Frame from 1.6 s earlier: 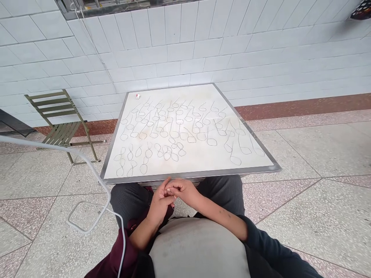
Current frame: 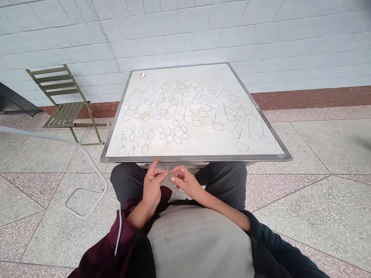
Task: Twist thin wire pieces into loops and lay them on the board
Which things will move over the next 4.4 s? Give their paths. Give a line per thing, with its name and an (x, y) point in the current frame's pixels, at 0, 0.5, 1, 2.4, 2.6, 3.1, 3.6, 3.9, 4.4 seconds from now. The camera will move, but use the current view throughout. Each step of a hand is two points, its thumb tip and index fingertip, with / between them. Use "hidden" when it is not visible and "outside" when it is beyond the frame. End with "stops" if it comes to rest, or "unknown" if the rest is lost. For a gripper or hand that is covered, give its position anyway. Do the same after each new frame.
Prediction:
thin wire loop: (164, 169) (163, 170) (166, 171) (169, 171) (169, 171) (169, 171) (165, 166) (164, 163) (161, 148)
left hand: (167, 172)/(158, 158) (166, 169)/(157, 158) (167, 170)/(159, 157) (170, 172)/(166, 162) (169, 171)/(166, 162) (168, 171)/(164, 160) (165, 167)/(160, 159) (163, 165)/(159, 158) (153, 166)/(154, 163)
right hand: (171, 178)/(173, 173) (168, 181)/(167, 173) (169, 180)/(167, 171) (173, 175)/(174, 177) (173, 176)/(172, 176) (173, 172)/(173, 176) (173, 171)/(171, 171) (172, 167)/(171, 168) (166, 153)/(165, 152)

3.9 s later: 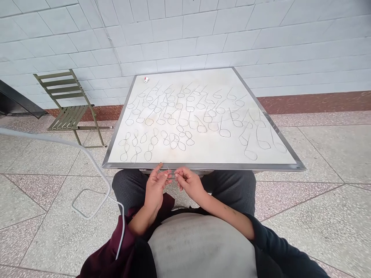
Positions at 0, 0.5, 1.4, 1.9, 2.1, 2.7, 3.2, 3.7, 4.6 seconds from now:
thin wire loop: (169, 171) (165, 155) (160, 154) stops
thin wire loop: (249, 150) (249, 150) (249, 150) (249, 150) (249, 150) (249, 150) (263, 150) (190, 173) (184, 175)
left hand: (167, 173)/(163, 165) (157, 174)/(158, 170) (159, 172)/(161, 170) (181, 188)/(183, 186) (182, 193)/(184, 191) (182, 192)/(184, 189) (181, 189)/(183, 187) (183, 179)/(184, 171) (180, 179)/(186, 176)
right hand: (176, 176)/(175, 177) (171, 160)/(169, 159) (166, 157)/(165, 160) (189, 184)/(188, 188) (193, 181)/(190, 184) (254, 151)/(257, 149) (263, 152)/(261, 155) (194, 176)/(193, 179) (185, 180)/(186, 176)

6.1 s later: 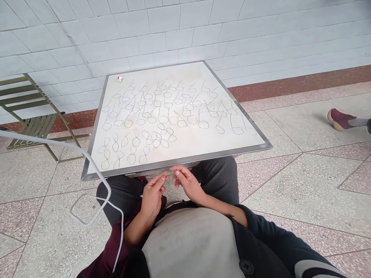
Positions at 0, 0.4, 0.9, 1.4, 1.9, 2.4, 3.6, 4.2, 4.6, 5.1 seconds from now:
thin wire loop: (170, 174) (168, 175) (166, 176) (169, 176) (165, 179) (167, 180) stops
left hand: (165, 178)/(165, 174) (165, 179)/(161, 170) (163, 179)/(157, 167) (165, 181)/(157, 166) (168, 186)/(156, 167) (169, 185)/(158, 168) (170, 186)/(162, 169) (171, 188)/(165, 171) (171, 186)/(164, 170) (169, 185)/(162, 169)
right hand: (176, 173)/(170, 172) (176, 173)/(171, 174) (177, 174)/(171, 174) (178, 167)/(177, 165) (175, 177)/(162, 178) (176, 178)/(165, 181) (171, 178)/(171, 180) (167, 185)/(167, 187) (170, 178)/(169, 181) (168, 178)/(167, 181)

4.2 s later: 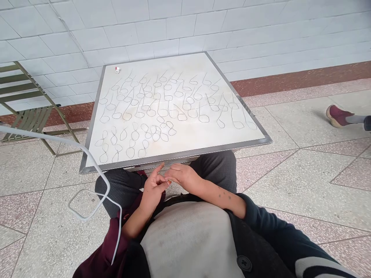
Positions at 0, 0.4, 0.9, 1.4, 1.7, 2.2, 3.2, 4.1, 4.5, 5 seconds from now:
right hand: (167, 178)/(166, 180) (170, 171)/(169, 174) (168, 171)/(167, 174) (167, 170)/(168, 176) (167, 169)/(167, 175) (165, 174)/(164, 176) (168, 174)/(167, 178) (166, 168)/(165, 175) stops

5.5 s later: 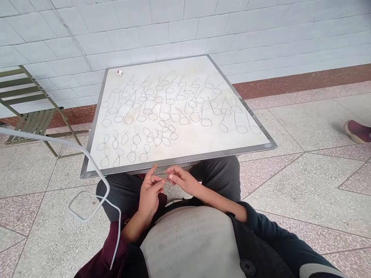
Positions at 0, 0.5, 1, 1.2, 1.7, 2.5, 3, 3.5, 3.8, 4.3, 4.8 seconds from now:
left hand: (165, 180)/(157, 165) (160, 178)/(153, 165) (159, 175)/(149, 164) (159, 175)/(151, 164) (159, 176)/(151, 164) (157, 176)/(151, 165) (158, 177)/(151, 166) (159, 177)/(152, 166) stops
right hand: (168, 177)/(166, 174) (164, 180)/(160, 186) (163, 179)/(160, 181) (164, 180)/(161, 182) (163, 179)/(161, 181) (164, 177)/(160, 176) (164, 179)/(158, 177) (164, 180)/(159, 178) (164, 180)/(161, 172) (163, 179)/(162, 177) (164, 178)/(165, 177)

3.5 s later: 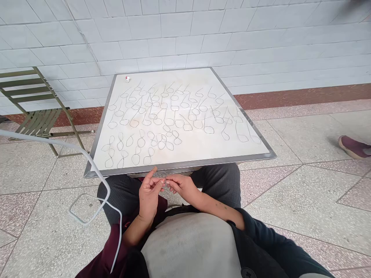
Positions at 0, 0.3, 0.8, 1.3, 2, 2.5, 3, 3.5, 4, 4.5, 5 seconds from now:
left hand: (163, 180)/(156, 169) (164, 181)/(157, 169) (164, 181)/(157, 169) (165, 181)/(157, 170) (169, 183)/(163, 170) (171, 186)/(165, 171) (164, 180)/(156, 169) stops
right hand: (167, 183)/(162, 181) (168, 183)/(165, 175) (167, 182)/(165, 180) (167, 182)/(168, 181) (170, 180)/(167, 178) (171, 179)/(166, 179) (171, 184)/(166, 183) (172, 181)/(167, 179) (172, 178)/(169, 175) (170, 181)/(167, 178) (169, 182)/(166, 181)

